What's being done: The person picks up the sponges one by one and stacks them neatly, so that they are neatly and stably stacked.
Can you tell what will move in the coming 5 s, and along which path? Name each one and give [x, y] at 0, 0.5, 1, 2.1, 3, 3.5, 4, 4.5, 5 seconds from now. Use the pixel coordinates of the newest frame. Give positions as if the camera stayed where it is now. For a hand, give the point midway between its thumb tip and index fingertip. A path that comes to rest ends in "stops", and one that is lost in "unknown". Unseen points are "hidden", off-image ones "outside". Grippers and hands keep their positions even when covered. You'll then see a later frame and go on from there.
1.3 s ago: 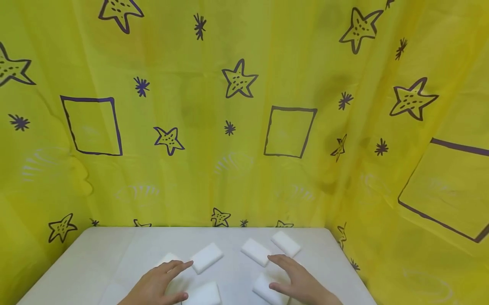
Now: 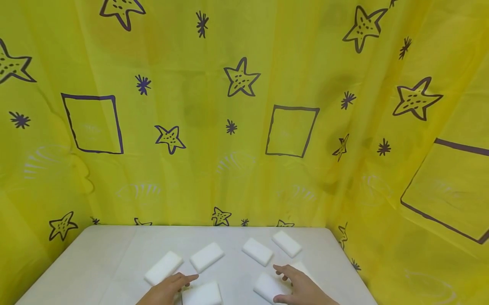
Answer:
white rectangular sponge: [202, 295] [202, 295] [202, 295] [202, 295] [202, 295] [202, 295] [203, 295] [206, 297] [212, 300]
left hand: [198, 295] [200, 297] [199, 298] [198, 299] [198, 299] [198, 300] [199, 300] [203, 301] [207, 304]

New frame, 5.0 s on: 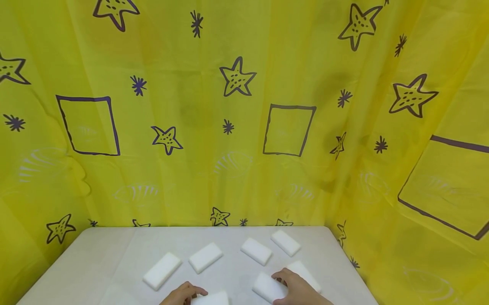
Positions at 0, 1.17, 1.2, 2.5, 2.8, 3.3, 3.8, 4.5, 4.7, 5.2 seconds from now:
white rectangular sponge: [211, 300] [223, 303] stops
left hand: [206, 304] outside stops

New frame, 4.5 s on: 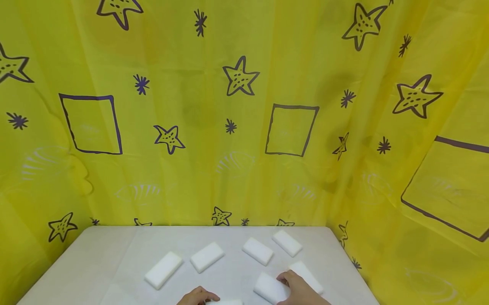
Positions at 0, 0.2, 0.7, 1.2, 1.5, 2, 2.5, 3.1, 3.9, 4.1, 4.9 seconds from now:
white rectangular sponge: [225, 302] [225, 302] [224, 302] [224, 301] [224, 302] [224, 302] [221, 303] [217, 303] [214, 304] stops
white rectangular sponge: [271, 288] [271, 288] [269, 289] [265, 289] [262, 289] [258, 290] [252, 292] [245, 295] [241, 298] [239, 298] [235, 299]
right hand: [280, 295] [279, 295] [278, 294] [274, 295] [271, 295] [266, 295] [262, 295] [256, 298] [252, 302] [251, 302] [247, 304]

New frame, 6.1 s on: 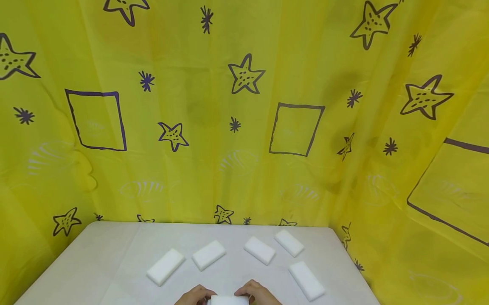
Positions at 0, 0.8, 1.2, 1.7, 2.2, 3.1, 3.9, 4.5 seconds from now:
right hand: outside outside outside outside [239, 304] outside [239, 304] [259, 284]

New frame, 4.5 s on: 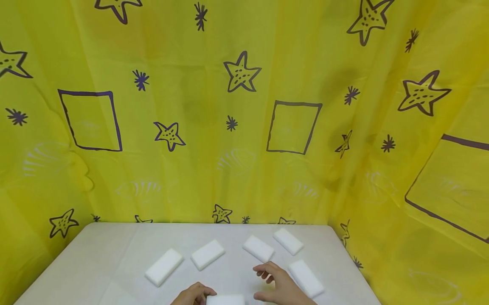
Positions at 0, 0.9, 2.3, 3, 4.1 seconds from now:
right hand: [257, 283] [308, 273] [311, 284] [311, 284] [306, 281]

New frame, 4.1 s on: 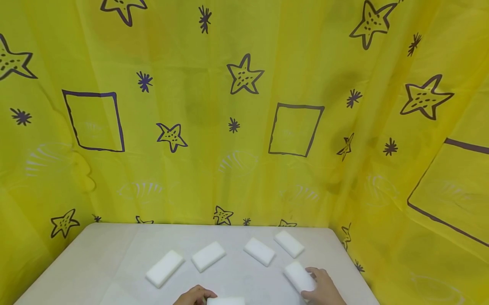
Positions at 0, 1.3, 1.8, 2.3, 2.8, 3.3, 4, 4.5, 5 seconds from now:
white rectangular sponge: [225, 302] [225, 302] [226, 302] [226, 302] [226, 302] [226, 302] [224, 303] [219, 303] [214, 303]
white rectangular sponge: [300, 278] [280, 275] [275, 276] [271, 278] [265, 280] [261, 283] [252, 289] [246, 291] [241, 294]
right hand: [307, 285] [288, 281] [283, 282] [278, 284] [273, 286] [268, 288] [259, 292] [252, 296] [247, 299]

